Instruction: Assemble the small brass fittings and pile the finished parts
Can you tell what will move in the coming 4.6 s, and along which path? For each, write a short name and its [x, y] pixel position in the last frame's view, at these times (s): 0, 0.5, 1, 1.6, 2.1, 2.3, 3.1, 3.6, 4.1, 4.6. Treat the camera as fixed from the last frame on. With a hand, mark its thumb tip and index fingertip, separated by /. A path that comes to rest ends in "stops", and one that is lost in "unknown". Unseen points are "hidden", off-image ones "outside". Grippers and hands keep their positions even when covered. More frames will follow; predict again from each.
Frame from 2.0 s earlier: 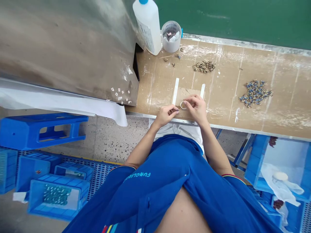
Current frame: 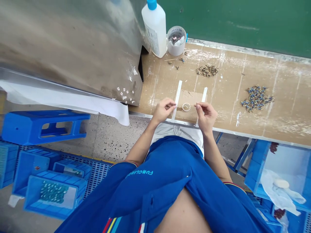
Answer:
small brass fitting: hidden hidden hidden hidden hidden [199, 83] [197, 99] [198, 104] [198, 108] [195, 111]
tiny blue insert: hidden hidden hidden hidden [175, 87] [175, 90] [189, 101] [194, 104] [195, 108] [194, 111]
thin wooden toothpick: [195, 106] [193, 107] [188, 106] [203, 87] hidden hidden hidden hidden hidden hidden
left hand: [175, 105]/[174, 106] [155, 72]/[154, 72] [161, 78]/[158, 80] [161, 66]/[158, 69] [176, 88]/[174, 91] [176, 92]/[173, 92] [191, 103]/[190, 103] [197, 106]/[195, 109] [197, 108]/[191, 111] [190, 110]/[189, 116]
right hand: [196, 105]/[194, 105] [195, 107]/[192, 108] [190, 106]/[187, 107] [205, 87]/[203, 87] [197, 77]/[195, 77] [201, 84]/[197, 85] [198, 100]/[198, 99] [199, 105]/[198, 105] [198, 109]/[198, 110] [197, 111]/[197, 117]

